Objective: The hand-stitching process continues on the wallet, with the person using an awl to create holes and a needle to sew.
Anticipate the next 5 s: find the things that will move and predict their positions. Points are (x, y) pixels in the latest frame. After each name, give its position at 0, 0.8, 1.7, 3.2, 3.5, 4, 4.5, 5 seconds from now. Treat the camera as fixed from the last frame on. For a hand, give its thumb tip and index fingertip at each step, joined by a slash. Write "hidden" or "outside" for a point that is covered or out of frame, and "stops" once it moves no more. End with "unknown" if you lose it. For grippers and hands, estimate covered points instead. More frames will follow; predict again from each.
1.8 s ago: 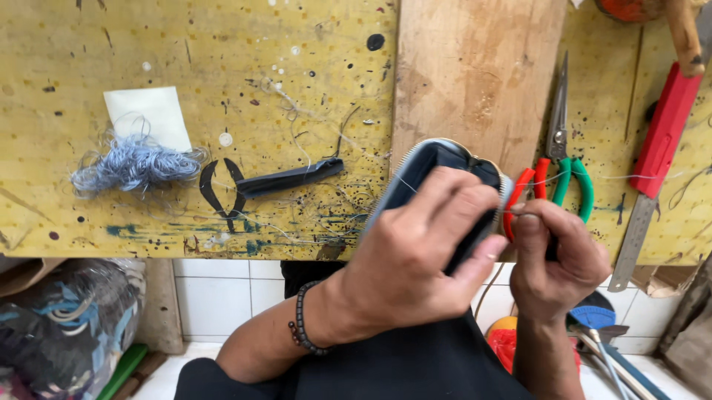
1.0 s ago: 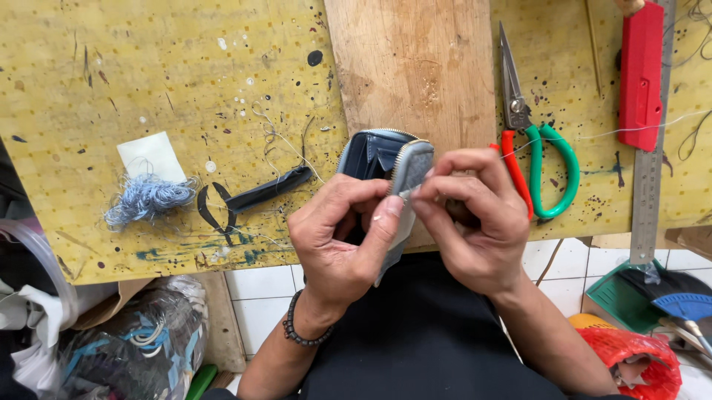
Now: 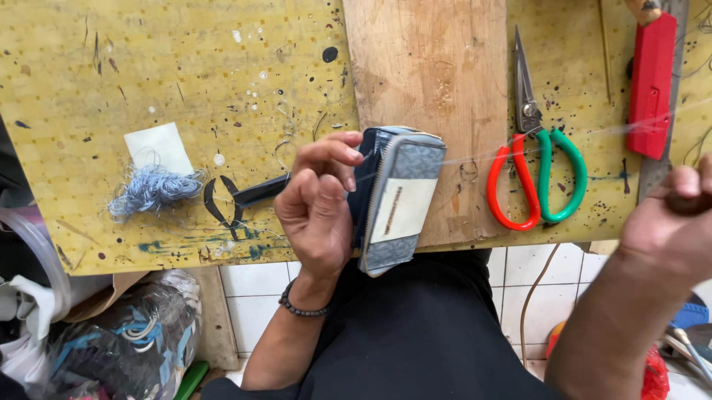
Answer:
blue-grey zip wallet: (398, 198) (410, 203) (411, 194) (413, 182) (413, 182) (401, 183) (413, 188) (412, 179)
wooden-handled awl: hidden (494, 224) (471, 212) (476, 217) (499, 222) (498, 202) (513, 203) (507, 225)
sewing needle with pale thread: hidden (434, 196) (415, 182) (419, 178) (424, 182) (433, 188) (444, 189) (456, 192)
left hand: (332, 185)/(329, 217) (395, 184)/(391, 172) (382, 170)/(393, 162) (411, 198)/(417, 171) (433, 209)/(447, 182) (407, 226)/(406, 170) (428, 200)/(445, 190) (428, 206)/(447, 188)

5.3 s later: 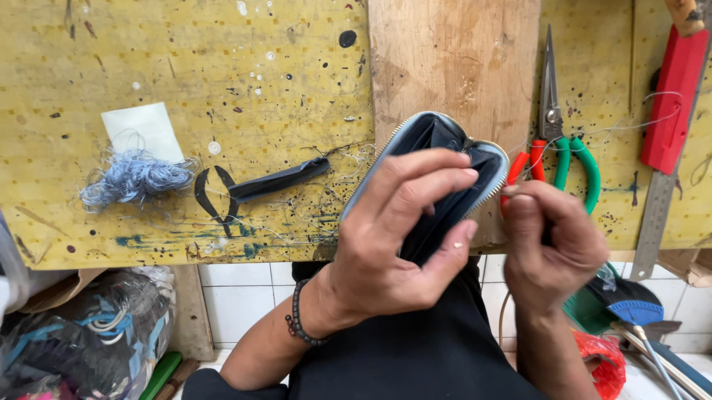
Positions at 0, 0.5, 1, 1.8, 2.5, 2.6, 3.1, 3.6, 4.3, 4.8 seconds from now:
blue-grey zip wallet: (428, 191) (432, 186) (447, 190) (461, 209) (436, 199) (434, 199) (444, 193) (452, 179) (458, 182) (456, 187)
wooden-handled awl: (547, 233) (524, 225) (528, 227) (511, 221) (498, 215) (498, 216) (507, 202) (514, 232) (535, 246) (540, 231)
sewing needle with pale thread: (506, 192) (486, 194) (469, 186) (456, 189) (445, 192) (442, 190) (485, 180) (417, 187) (454, 201) (495, 210)
left hand: (471, 230)/(470, 186) (439, 204)/(442, 183) (451, 212)/(447, 189) (447, 213)/(406, 228) (421, 189)/(423, 180) (414, 189)/(418, 179) (436, 204)/(423, 174) (442, 206)/(436, 183) (470, 220)/(474, 193) (499, 234)/(507, 202)
right hand: (528, 202)/(523, 200) (464, 225)/(495, 193) (482, 201)/(480, 197) unknown

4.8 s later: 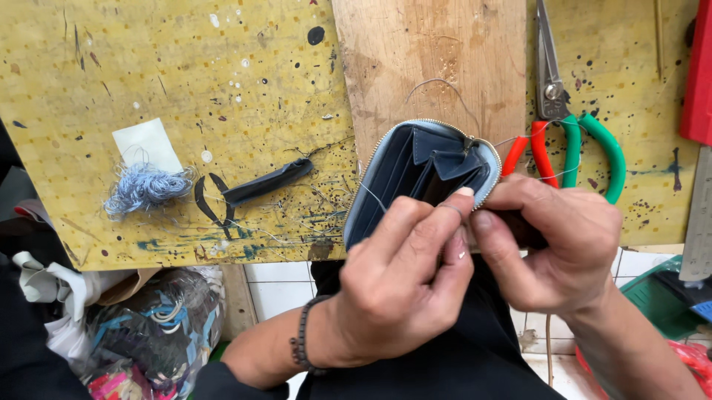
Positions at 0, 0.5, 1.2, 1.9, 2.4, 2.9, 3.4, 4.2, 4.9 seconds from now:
blue-grey zip wallet: (421, 187) (442, 209) (433, 201) (420, 203) (415, 205) (426, 219) (425, 211) (398, 202) (402, 200)
wooden-handled awl: (523, 230) (545, 221) (526, 245) (502, 244) (506, 236) hidden hidden (466, 193) (475, 215)
sewing needle with pale thread: (454, 211) (439, 218) (457, 214) (435, 207) (445, 205) (437, 177) (627, 168) (408, 173) (403, 190)
left hand: (462, 237)/(464, 202) (418, 237)/(425, 225) (442, 230)/(445, 224) (402, 208)/(407, 184) (402, 202)/(408, 189) (400, 201)/(401, 198) (386, 188)/(388, 190) (299, 181)/(313, 205) (362, 190)/(363, 175)
right hand: (481, 222)/(483, 220) (507, 220)/(499, 216) (493, 210)/(489, 214) (462, 227)/(464, 222) (452, 228)/(454, 225) (459, 229)/(434, 196) (599, 268)/(590, 251) (425, 180)/(433, 171) (421, 208)/(413, 200)

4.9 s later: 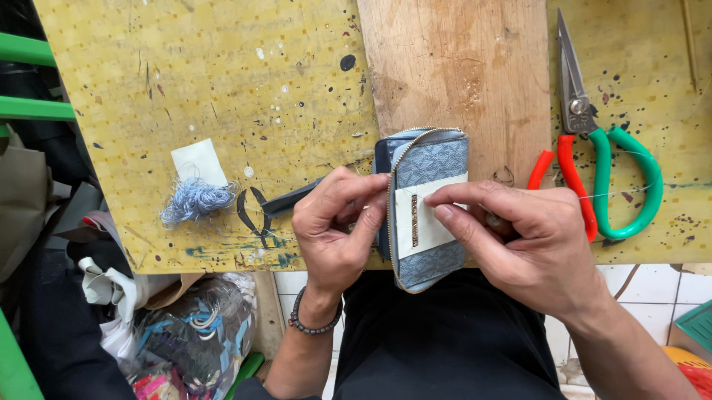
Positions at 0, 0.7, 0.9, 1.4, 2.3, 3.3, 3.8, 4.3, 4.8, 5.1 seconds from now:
blue-grey zip wallet: (424, 209) (425, 209) (398, 171) (400, 164) (403, 160) (414, 172) (421, 176) (435, 184) (434, 188) (453, 197)
wooden-handled awl: (495, 223) (488, 217) (492, 225) (492, 233) (496, 232) (514, 243) (525, 229) (539, 229) (533, 244) (534, 243)
sewing needle with pale thread: (425, 200) (421, 203) (350, 168) (361, 164) (358, 157) (369, 169) (380, 180) (385, 177) (462, 213) (472, 202)
left hand: (387, 200)/(387, 186) (413, 221)/(398, 191) (414, 217)/(406, 190) (423, 200)/(418, 171) (425, 201)/(419, 175) (441, 210)/(448, 183) (464, 230)/(463, 192) (444, 258)/(454, 262) (448, 233)/(462, 223) (460, 220)/(457, 214)
right hand: (442, 217)/(435, 209) (439, 216)/(433, 210) (446, 220)/(439, 202) (457, 225)/(446, 200) (450, 221)/(442, 201) (476, 219)/(463, 210) (485, 222)/(488, 219) (506, 229)/(500, 220) (495, 226)/(494, 225) (501, 206)/(497, 213)

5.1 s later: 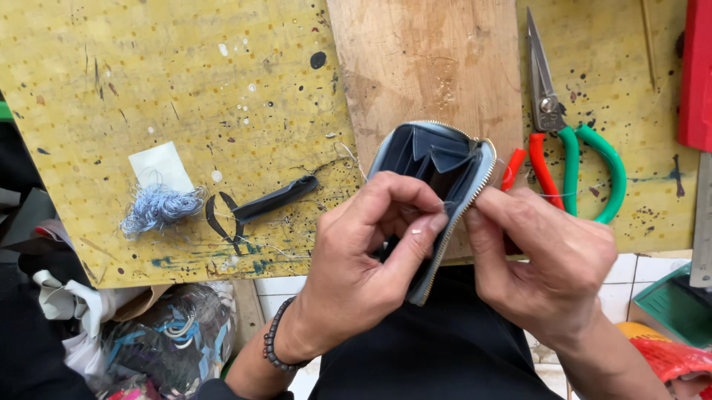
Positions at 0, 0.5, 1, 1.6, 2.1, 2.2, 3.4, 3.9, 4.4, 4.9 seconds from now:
blue-grey zip wallet: (432, 200) (438, 204) (439, 206) (448, 190) (453, 202) (455, 202) (413, 176) (413, 176) (411, 187) (420, 192)
wooden-handled awl: (512, 244) (552, 250) (532, 246) (555, 220) (574, 219) (573, 219) hidden (516, 266) (514, 243) (512, 223)
sewing needle with pale thread: (451, 206) (487, 210) (470, 206) (501, 210) (479, 196) (481, 196) (449, 184) (432, 199) (444, 199) (454, 199)
left hand: (439, 225)/(436, 219) (447, 230)/(426, 189) (427, 219)/(442, 199) (459, 230)/(460, 203) (452, 223)/(447, 207) (453, 224)/(449, 208) (422, 208)/(420, 206) (412, 206)/(410, 198) (394, 206)/(401, 198) (351, 222)/(370, 227)
right hand: (479, 207)/(475, 215) (504, 214)/(502, 217) (489, 228)/(491, 221) (509, 233)/(506, 228) (529, 212)/(524, 181) (518, 217)/(520, 178) (515, 224)/(468, 192) (482, 279)/(460, 236) unknown

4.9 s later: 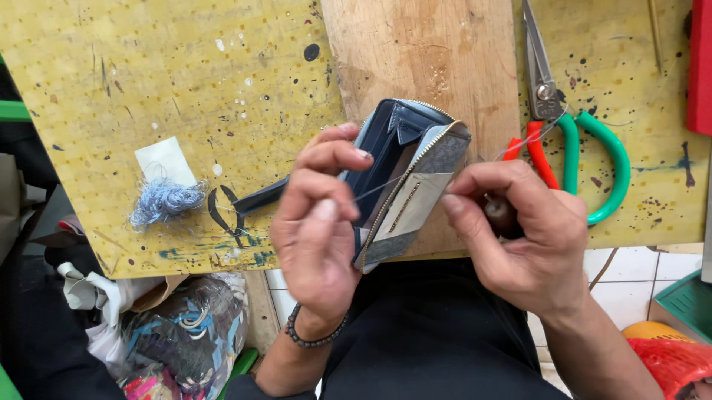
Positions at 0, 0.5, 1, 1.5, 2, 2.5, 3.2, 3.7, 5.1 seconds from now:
blue-grey zip wallet: (406, 183) (418, 181) (419, 182) (409, 195) (407, 188) (414, 188) (420, 187) (408, 197) (413, 187)
wooden-handled awl: (502, 214) (515, 219) (524, 219) (472, 219) (485, 218) (513, 222) (521, 223) (495, 227) (505, 244)
sewing needle with pale thread: (444, 191) (435, 197) (441, 201) (396, 204) (419, 210) (457, 211) (460, 207) hidden hidden
left hand: (332, 213)/(353, 218) (402, 187)/(416, 179) (416, 186)/(418, 181) (383, 213)/(380, 186) (426, 225)/(410, 206) (453, 243)/(440, 214) (448, 236)/(447, 213) (406, 220)/(398, 196) (435, 227)/(439, 202)
right hand: (451, 202)/(462, 202) (457, 210)/(448, 209) (464, 211)/(452, 210) (420, 214)/(406, 211) (439, 209)/(429, 217) (459, 218)/(464, 224) (466, 219)/(469, 226) (491, 237)/(479, 189) (460, 227)/(456, 225)

